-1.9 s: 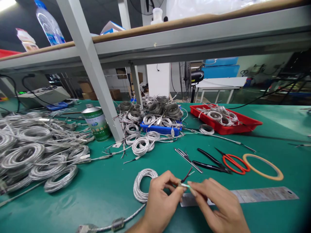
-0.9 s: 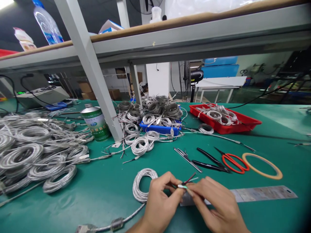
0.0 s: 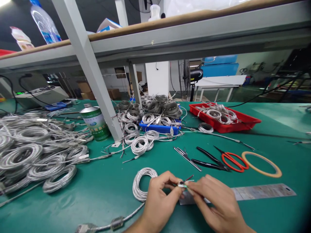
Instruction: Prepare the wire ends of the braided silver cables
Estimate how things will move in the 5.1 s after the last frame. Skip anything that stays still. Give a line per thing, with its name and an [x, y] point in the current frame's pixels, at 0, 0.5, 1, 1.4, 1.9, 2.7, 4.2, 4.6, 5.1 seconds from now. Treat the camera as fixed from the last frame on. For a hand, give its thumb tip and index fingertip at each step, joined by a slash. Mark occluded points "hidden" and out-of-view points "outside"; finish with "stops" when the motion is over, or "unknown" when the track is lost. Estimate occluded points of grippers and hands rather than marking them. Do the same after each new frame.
thin mint-green brush: [186, 186] [187, 186] [188, 185] [190, 187] [188, 185] [189, 188] [189, 188] [193, 186] [190, 187]
left hand: [185, 185]/[182, 189] [186, 186]/[183, 189] [186, 188]/[188, 191] [185, 185]/[189, 185] [186, 187]/[190, 188] [185, 187]/[186, 189] [185, 189]/[187, 191] [187, 189]/[184, 192] [187, 190]/[185, 194]
right hand: [195, 191]/[186, 187] [196, 189]/[187, 185] [198, 189]/[190, 186] [199, 191]/[190, 186] [197, 189]/[190, 185] [198, 191]/[190, 187] [198, 191]/[190, 188] [201, 187]/[193, 184] [198, 188]/[190, 185]

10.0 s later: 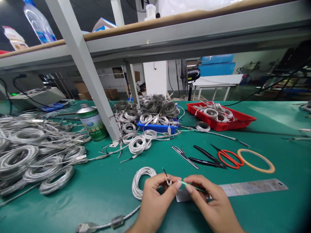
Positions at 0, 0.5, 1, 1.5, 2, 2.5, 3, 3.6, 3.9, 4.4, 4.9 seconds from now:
thin mint-green brush: [193, 187] [194, 188] [190, 177] [188, 184] [183, 184] [185, 183] [182, 184] [195, 191] [199, 175] [198, 172] [199, 177]
left hand: [181, 183]/[181, 184] [178, 181]/[179, 185] [176, 182]/[179, 174] [174, 185]/[181, 178] [178, 188]/[188, 181] [175, 185]/[183, 181] [173, 182]/[183, 176] [177, 181]/[185, 173] [178, 179]/[180, 178] [180, 179]/[185, 181] [180, 179]/[186, 180]
right hand: [188, 188]/[185, 185] [186, 188]/[183, 186] [195, 182]/[190, 179] [193, 188]/[188, 185] [192, 190]/[184, 185] [193, 190]/[187, 186] [191, 194]/[182, 188] [191, 191]/[185, 185] [193, 176]/[189, 167] [198, 168]/[190, 171] [189, 176]/[184, 178]

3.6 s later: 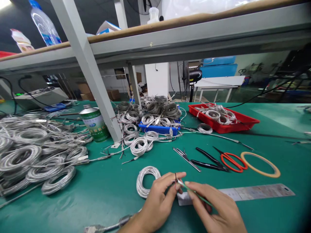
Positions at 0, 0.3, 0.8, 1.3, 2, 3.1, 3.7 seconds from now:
thin mint-green brush: [198, 195] [203, 179] [201, 176] [203, 181] [205, 182] [212, 206] [210, 211]
left hand: [180, 185]/[188, 176] [181, 182]/[183, 181] [182, 182]/[188, 184] [182, 182]/[189, 183] [183, 183]/[191, 184] [185, 189]/[185, 190] [182, 189]/[182, 190]
right hand: [194, 195]/[188, 189] [197, 180]/[192, 170] [201, 171]/[193, 174] [192, 180]/[187, 182] [193, 180]/[187, 179] [193, 199]/[188, 195] [192, 202]/[188, 197]

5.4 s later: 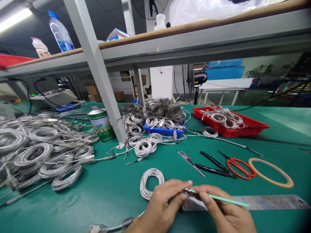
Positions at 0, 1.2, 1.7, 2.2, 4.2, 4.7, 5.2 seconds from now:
coiled braided silver USB cable: [152, 184] [152, 178] [151, 178] [151, 179] [148, 178] [147, 182] [147, 182]
thin mint-green brush: [218, 198] [197, 184] [197, 186] [196, 182] hidden hidden [210, 183]
left hand: [185, 195]/[194, 186] [176, 189]/[179, 191] [175, 193]/[179, 193] [176, 191]/[180, 194] [165, 192]/[169, 192] [164, 188]/[166, 196] [169, 200]/[174, 213]
right hand: [198, 193]/[192, 192] [187, 182]/[178, 185] [185, 188]/[178, 191] [185, 182]/[180, 187] unknown

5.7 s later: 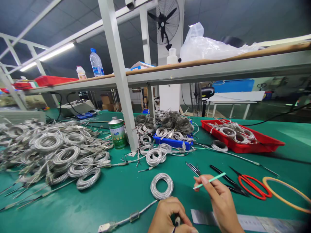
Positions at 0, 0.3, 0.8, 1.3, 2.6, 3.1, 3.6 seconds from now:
thin mint-green brush: [209, 181] [210, 188] [208, 189] [211, 184] hidden hidden [204, 201]
left hand: [202, 232]/[195, 232] [190, 222]/[198, 224] [189, 212]/[194, 196] [188, 225]/outside [175, 194]/[185, 193] [175, 197]/[184, 192] [179, 197]/[187, 191]
right hand: [202, 179]/[197, 182] [203, 187]/[199, 191] [201, 186]/[197, 192] [204, 180]/[200, 180] unknown

